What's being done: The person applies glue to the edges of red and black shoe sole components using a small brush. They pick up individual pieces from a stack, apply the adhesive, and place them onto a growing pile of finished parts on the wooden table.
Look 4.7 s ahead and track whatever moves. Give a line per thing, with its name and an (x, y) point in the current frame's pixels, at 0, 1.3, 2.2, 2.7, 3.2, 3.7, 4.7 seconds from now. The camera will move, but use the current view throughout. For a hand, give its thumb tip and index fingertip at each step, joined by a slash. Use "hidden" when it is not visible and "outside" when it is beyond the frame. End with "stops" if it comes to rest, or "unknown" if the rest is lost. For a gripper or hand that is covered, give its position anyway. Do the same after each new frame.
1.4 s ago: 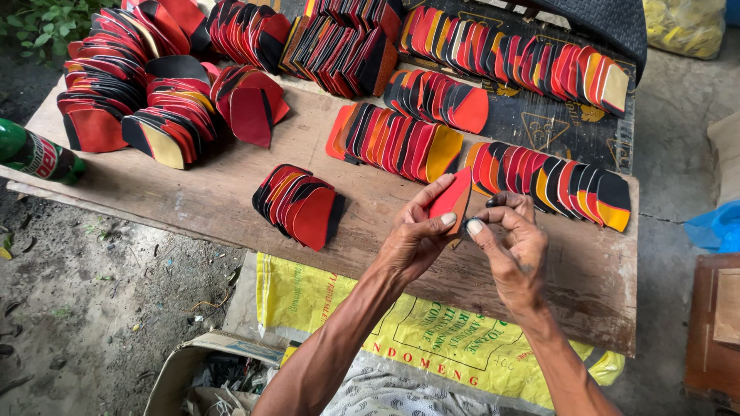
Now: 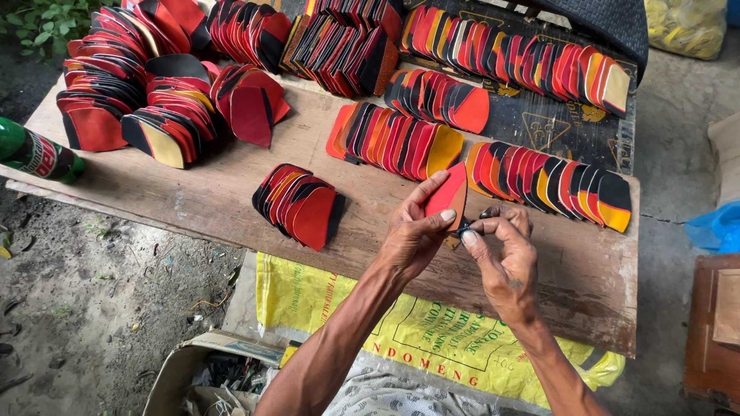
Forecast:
red sole piece with brown strip: (449, 198) (456, 228) (454, 206) (480, 121) (488, 115) (481, 112) (481, 112)
red sole piece with black strip: (317, 218) (317, 218) (317, 218) (317, 218) (317, 218) (317, 218) (340, 224)
small dark glue applicator: (464, 232) (497, 200) (470, 225) (493, 242) (492, 248) (482, 231) (452, 230)
left hand: (449, 214)/(446, 174) (440, 247)/(460, 204) (452, 222)/(452, 180) (460, 149)/(470, 109) (482, 122)/(488, 100) (427, 144)/(429, 120) (327, 229)/(339, 202)
right hand: (466, 238)/(471, 237) (504, 200)/(505, 194) (474, 227)/(471, 224) (496, 246)/(495, 242) (495, 251)/(494, 250) (491, 233)/(497, 226) (461, 234)/(451, 228)

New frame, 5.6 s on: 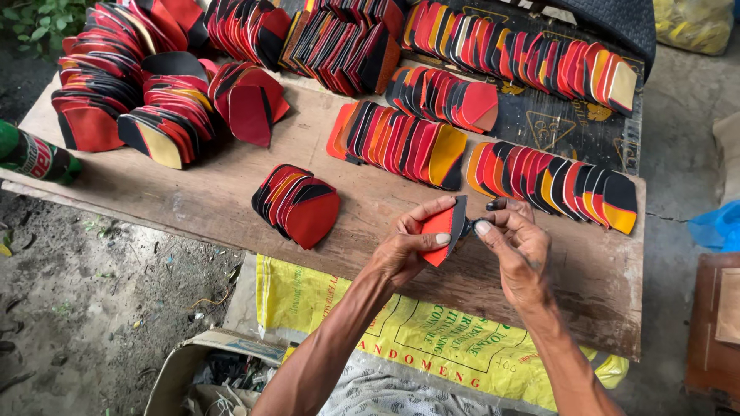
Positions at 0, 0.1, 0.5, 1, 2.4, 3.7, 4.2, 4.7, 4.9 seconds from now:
red sole piece with black strip: (445, 229) (448, 230) (452, 237) (449, 242) (454, 214) (455, 209) (454, 205) (461, 221) (460, 233)
small dark glue applicator: (472, 225) (473, 225) (481, 221) (488, 216) (472, 229) (470, 235) (462, 244) (485, 221) (491, 217)
left hand: (445, 241)/(453, 202) (448, 241)/(454, 202) (451, 250)/(461, 210) (445, 258)/(461, 218) (454, 234)/(457, 184) (455, 229)/(456, 181) (455, 224)/(455, 179) (457, 249)/(467, 192) (450, 261)/(467, 204)
right hand: (482, 229)/(480, 226) (479, 231)/(478, 226) (486, 224)/(485, 219) (493, 221)/(492, 215) (477, 236)/(475, 231) (473, 240)/(473, 239) (466, 250)/(469, 243) (491, 225)/(492, 221) (495, 222)/(497, 219)

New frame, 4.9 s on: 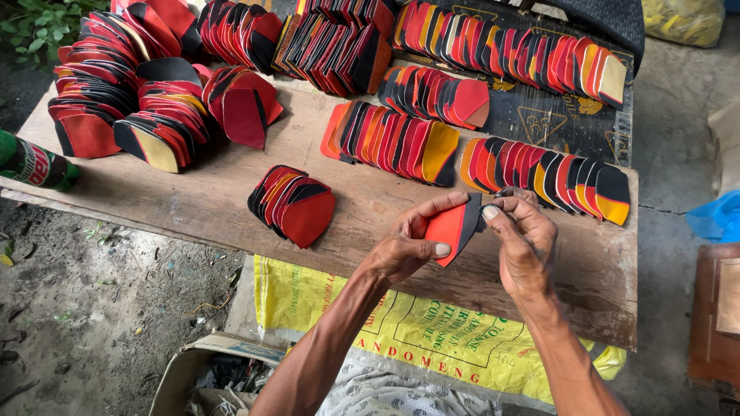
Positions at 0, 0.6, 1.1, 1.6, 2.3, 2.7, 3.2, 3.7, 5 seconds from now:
red sole piece with black strip: (454, 228) (468, 109) (490, 107) (473, 105) stops
plain red sole piece: (309, 218) (309, 218) (309, 218) (309, 218) (321, 215) (312, 207) (327, 215) (415, 224) (443, 229)
small dark glue applicator: (484, 211) (479, 229) (481, 232) (479, 230) (450, 225) (450, 225) (452, 227) (458, 230) (465, 218)
left hand: (445, 254)/(462, 199) (460, 125)/(462, 87) (479, 113)/(490, 93) (479, 106)/(490, 78) (309, 226)/(326, 196) (303, 222)/(323, 193) (329, 223)/(323, 187) (421, 229)/(419, 192) (435, 236)/(449, 198)
right hand: (488, 216)/(491, 213) (481, 232)/(483, 231) (482, 236)/(484, 235) (481, 235)/(483, 233) (457, 228)/(453, 222) (454, 228)/(449, 221) (459, 232)/(457, 224) (463, 236)/(465, 228) (472, 223)/(472, 218)

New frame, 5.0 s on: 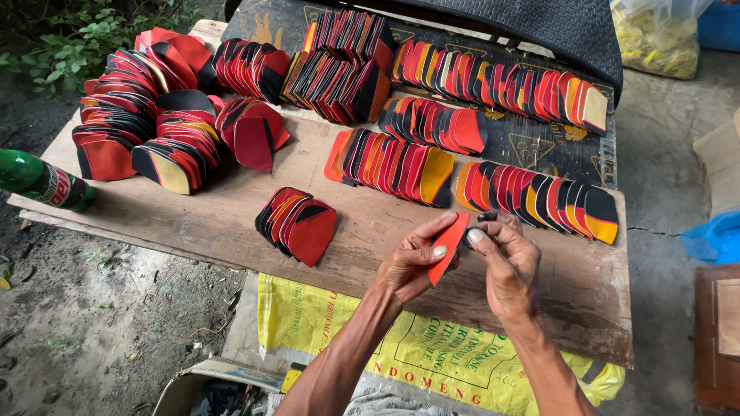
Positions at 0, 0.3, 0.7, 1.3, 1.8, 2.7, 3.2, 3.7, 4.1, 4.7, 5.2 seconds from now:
plain red sole piece: (447, 246) (449, 252) (448, 252) (450, 249) (450, 235) (450, 226) (447, 224) (449, 225) (448, 225) (453, 249) (475, 139)
small dark glue applicator: (468, 235) (481, 227) (480, 226) (483, 223) (462, 248) (468, 245) (455, 261) (459, 252) (463, 252) (481, 224) (482, 252)
left hand: (440, 252)/(452, 216) (439, 258)/(454, 223) (438, 259)/(454, 223) (440, 256)/(454, 221) (445, 248)/(453, 204) (448, 243)/(451, 198) (447, 239)/(449, 196) (446, 242)/(451, 198) (443, 239)/(449, 199) (442, 262)/(459, 221) (469, 145)/(479, 110)
right hand: (475, 239)/(475, 234) (486, 233)/(485, 228) (486, 232)/(486, 227) (488, 228)/(489, 221) (468, 255)/(466, 252) (473, 252)/(472, 247) (460, 268)/(460, 262) (463, 259)/(462, 254) (467, 259)/(467, 253) (485, 230)/(487, 226) (483, 259)/(486, 255)

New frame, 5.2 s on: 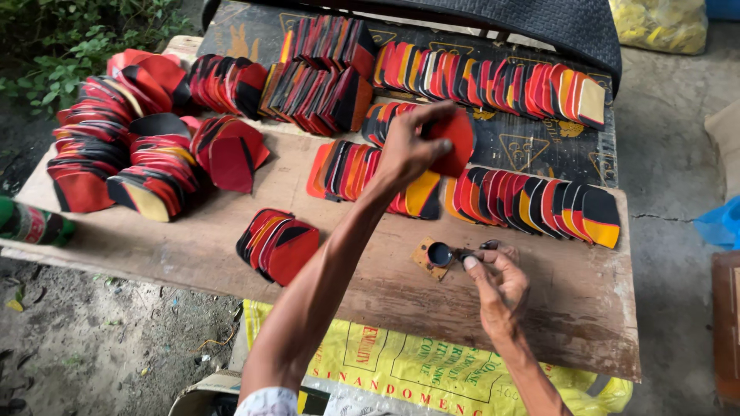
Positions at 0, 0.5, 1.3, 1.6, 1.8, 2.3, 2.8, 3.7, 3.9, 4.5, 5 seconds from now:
plain red sole piece: (451, 140) (472, 135) (454, 134) stops
red sole piece with black tip: (295, 255) (295, 255) (295, 255) (295, 244) (296, 243) (304, 255) (405, 262) (424, 275) (424, 275) (424, 278) (425, 259)
small dark glue applicator: (466, 259) (469, 257) (448, 254) (428, 254) (427, 255) (430, 257) (435, 258) (450, 259) (445, 258) (456, 249) (438, 269)
left hand: (446, 147)/(454, 108) (470, 125)/(476, 119) (303, 263)/(303, 220) (286, 270)/(289, 230) (285, 274)/(289, 239) (291, 279)/(296, 269) (399, 272)/(402, 241) (417, 290)/(425, 253) (416, 289)/(425, 252) (415, 291)/(426, 255) (416, 280)/(425, 236)
right hand: (467, 266)/(471, 262) (471, 263)/(473, 259) (455, 259)/(458, 252) (436, 257)/(429, 251) (437, 259)/(428, 252) (438, 260)/(436, 252) (443, 266)/(444, 254) (458, 265)/(458, 259) (450, 266)/(450, 261) (463, 256)/(464, 252) (443, 276)/(442, 271)

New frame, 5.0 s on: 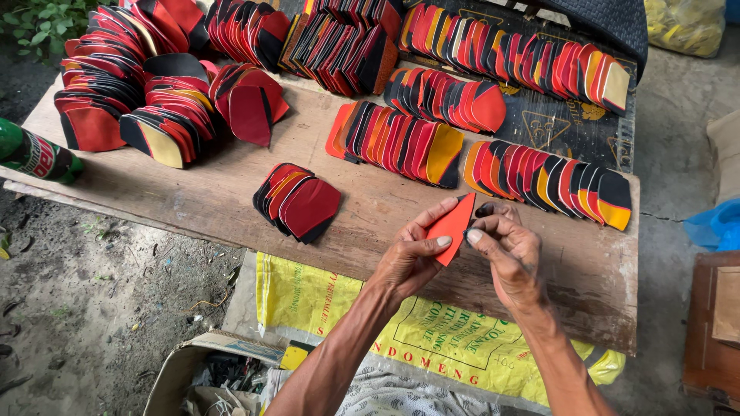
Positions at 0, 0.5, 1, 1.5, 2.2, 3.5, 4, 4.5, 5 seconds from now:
red sole piece with black tip: (452, 226) (453, 219) (451, 214) (449, 209) (451, 211) (450, 244) (452, 232) (429, 189) (510, 109)
small dark glue applicator: (469, 233) (468, 234) (463, 239) (459, 244) (457, 251) (494, 217) (479, 226) (468, 245) (478, 251)
left hand: (448, 242)/(456, 203) (450, 239)/(456, 196) (450, 233)/(451, 190) (449, 227)/(449, 185) (449, 228)/(450, 187) (436, 267)/(456, 218) (442, 254)/(455, 206) (424, 201)/(432, 158) (503, 109)/(509, 85)
right hand: (474, 240)/(473, 236) (476, 242)/(472, 238) (467, 246)/(465, 240) (460, 251)/(461, 246) (463, 258)/(462, 252) (501, 222)/(502, 215) (485, 232)/(484, 226) (470, 249)/(474, 244) (481, 251)/(479, 251)

